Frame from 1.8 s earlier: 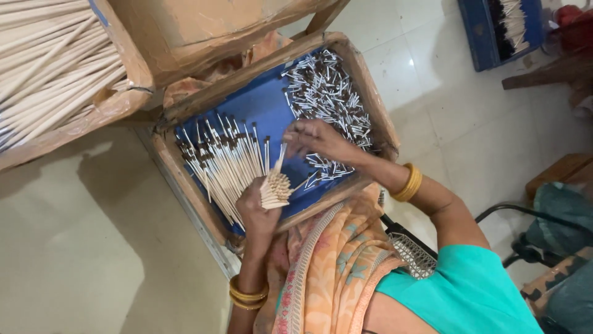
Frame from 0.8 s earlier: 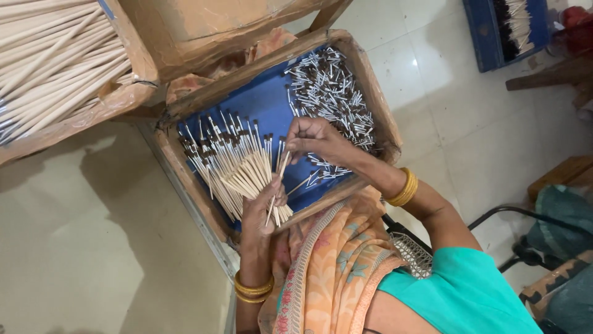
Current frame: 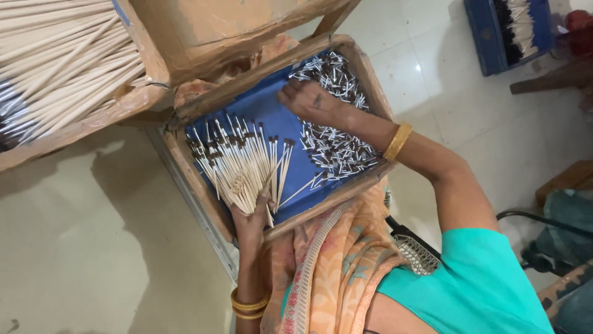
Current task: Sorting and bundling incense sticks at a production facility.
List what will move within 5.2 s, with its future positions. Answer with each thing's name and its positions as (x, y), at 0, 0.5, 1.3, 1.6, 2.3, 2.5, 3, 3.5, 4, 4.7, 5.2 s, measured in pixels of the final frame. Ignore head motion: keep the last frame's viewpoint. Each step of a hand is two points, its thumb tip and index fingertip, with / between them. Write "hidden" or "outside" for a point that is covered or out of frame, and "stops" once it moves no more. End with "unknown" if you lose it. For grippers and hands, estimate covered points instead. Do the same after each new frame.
bundle of wooden sticks: (245, 192) (253, 188) (250, 193) (249, 188) (259, 185) (264, 187) (251, 189) (257, 183) (263, 181) (244, 187) (254, 187)
thin wooden stick with metal tip: hidden hidden hidden hidden hidden hidden hidden (279, 186) (289, 172) hidden hidden
left hand: (265, 192)/(262, 186) (273, 182)/(275, 176) (269, 191)/(267, 192) (270, 186)/(265, 180) (281, 183)/(280, 175) (285, 184)/(282, 177) (270, 190)/(267, 188) (280, 180)/(278, 171) (287, 180)/(283, 175) (265, 187)/(260, 179) (276, 185)/(275, 176)
right hand: (292, 106)/(288, 98) (290, 134)/(289, 136) (302, 120)/(299, 111) (294, 105)/(296, 100) (295, 138)/(293, 141) (294, 146)/(294, 149) (299, 119)/(288, 116) (302, 134)/(302, 130) (300, 140)/(302, 143) (284, 122)/(286, 118) (289, 140)/(289, 143)

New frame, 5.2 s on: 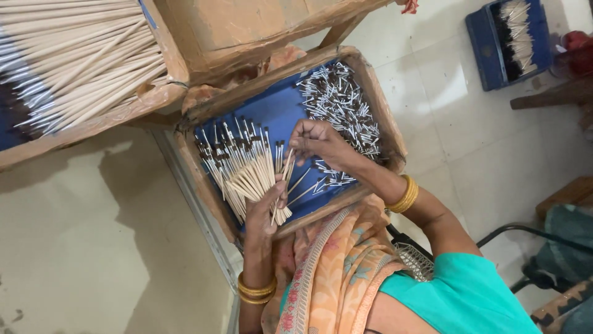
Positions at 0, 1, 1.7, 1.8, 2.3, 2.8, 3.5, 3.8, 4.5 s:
bundle of wooden sticks: (258, 186) (254, 190) (265, 180) (267, 180) (275, 190) (254, 185) (276, 189) (253, 199) (255, 188)
left hand: (280, 185)/(279, 176) (272, 188)/(271, 186) (283, 179)/(284, 175) (284, 179)/(286, 176) (279, 192)/(273, 180) (273, 186)/(273, 179) (287, 185)/(282, 179) (271, 193)/(266, 190) (273, 187)/(271, 181)
right hand: (294, 141)/(294, 144) (311, 98)/(305, 91) (301, 132)/(300, 135) (304, 133)/(303, 136) (288, 136)/(291, 135) (288, 127)/(290, 128) (292, 146)/(294, 151) (302, 107)/(295, 93) (296, 99)/(297, 95)

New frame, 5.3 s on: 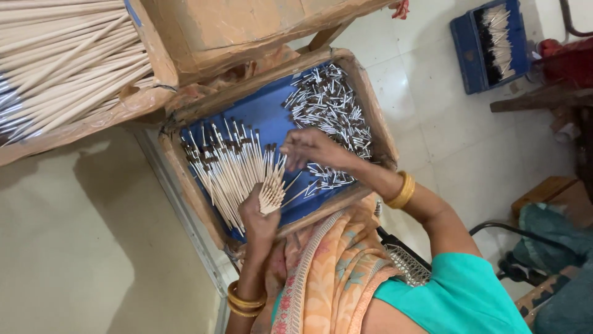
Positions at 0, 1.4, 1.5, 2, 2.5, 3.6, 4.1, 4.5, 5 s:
bundle of wooden sticks: (271, 195) (271, 196) (253, 201) (247, 187) (254, 190) (249, 191) (245, 203) (243, 189) (252, 195)
left hand: (275, 197)/(272, 185) (274, 198)/(272, 188) (268, 197)/(263, 190) (271, 188)/(268, 183) (277, 188)/(275, 183) (272, 190)/(272, 181) (263, 200)/(260, 197) (265, 190)/(264, 186) (276, 191)/(273, 184)
right hand: (286, 146)/(287, 147) (285, 142)/(285, 142) (287, 125)/(284, 119) (285, 122)/(286, 120) (286, 148)/(287, 152) (285, 149)/(285, 151) (294, 104)/(291, 96) (282, 125)/(283, 119) (285, 153)/(287, 154)

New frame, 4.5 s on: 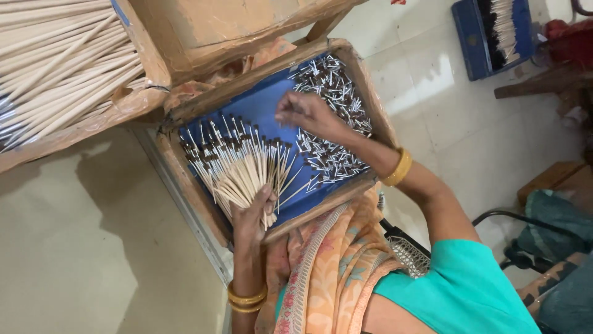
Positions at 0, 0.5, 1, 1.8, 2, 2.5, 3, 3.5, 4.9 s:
bundle of wooden sticks: (245, 186) (254, 192) (242, 199) (259, 188) (280, 192) (241, 202) (249, 189) (271, 192) (275, 203)
thin wooden stick with metal tip: hidden hidden hidden (283, 181) (286, 169) hidden hidden hidden hidden
left hand: (266, 187)/(265, 183) (278, 188)/(275, 180) (262, 200)/(257, 192) (282, 183)/(281, 174) (287, 189)/(281, 177) (259, 201)/(256, 195) (272, 185)/(271, 179) (275, 196)/(272, 187) (273, 202)/(270, 191)
right hand: (282, 121)/(282, 115) (285, 149)/(287, 150) (298, 111)/(292, 104) (295, 141)/(298, 141) (291, 146)/(296, 146) (289, 106)/(283, 97) (285, 136)/(284, 139) (283, 147)/(284, 150) (292, 145)/(289, 147)

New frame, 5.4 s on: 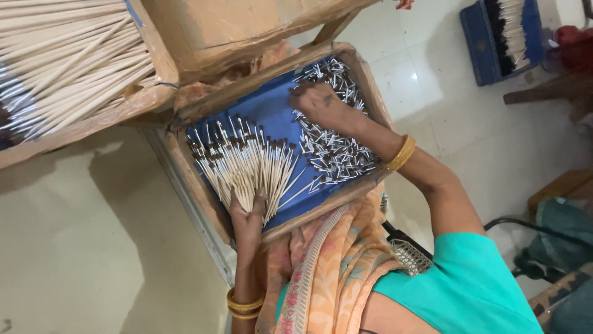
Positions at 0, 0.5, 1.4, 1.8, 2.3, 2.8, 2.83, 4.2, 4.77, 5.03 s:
bundle of wooden sticks: (245, 193) (242, 191) (259, 191) (261, 194) (254, 197) (247, 187) (248, 187) (248, 188) (254, 190) (265, 192)
left hand: (260, 191)/(250, 181) (263, 187)/(257, 180) (280, 186)/(278, 180) (276, 189)/(280, 182) (267, 194)/(265, 188) (269, 187)/(272, 182) (270, 187)/(271, 179) (269, 186)/(271, 184) (277, 189)/(276, 178) (281, 193)/(280, 184)
right hand: (304, 107)/(294, 103) (288, 97)/(291, 94) (290, 146)/(291, 148) (290, 150)/(293, 149) (287, 125)/(285, 114) (284, 131)/(284, 134) (285, 133)/(284, 137) (287, 114)/(290, 112) (290, 144)/(290, 146) (288, 150)/(290, 154)

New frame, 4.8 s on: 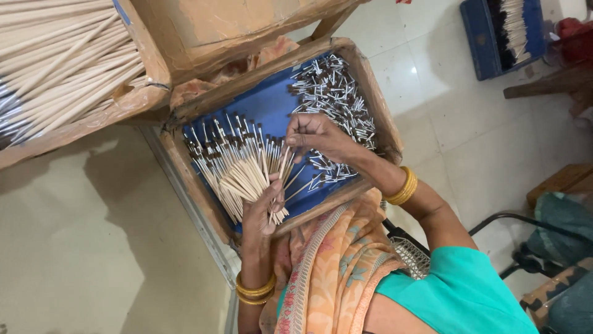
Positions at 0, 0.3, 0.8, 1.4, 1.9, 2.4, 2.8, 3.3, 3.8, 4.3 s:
bundle of wooden sticks: (253, 186) (264, 188) (250, 188) (259, 184) (290, 189) (247, 189) (254, 183) (280, 193) (244, 186) (252, 186)
left hand: (277, 185)/(276, 174) (280, 189)/(280, 180) (262, 185)/(243, 175) (279, 179)/(282, 168) (286, 189)/(287, 170) (264, 186)/(262, 179) (276, 183)/(276, 174) (278, 194)/(274, 181) (268, 185)/(264, 173) (275, 183)/(276, 174)
right hand: (290, 139)/(290, 141) (288, 145)/(290, 150) (295, 106)/(289, 98) (296, 129)/(296, 131) (298, 144)/(299, 149) (287, 118)/(285, 109) (293, 133)/(293, 137) (285, 144)/(288, 146) (276, 125)/(277, 125) (284, 147)/(287, 146)

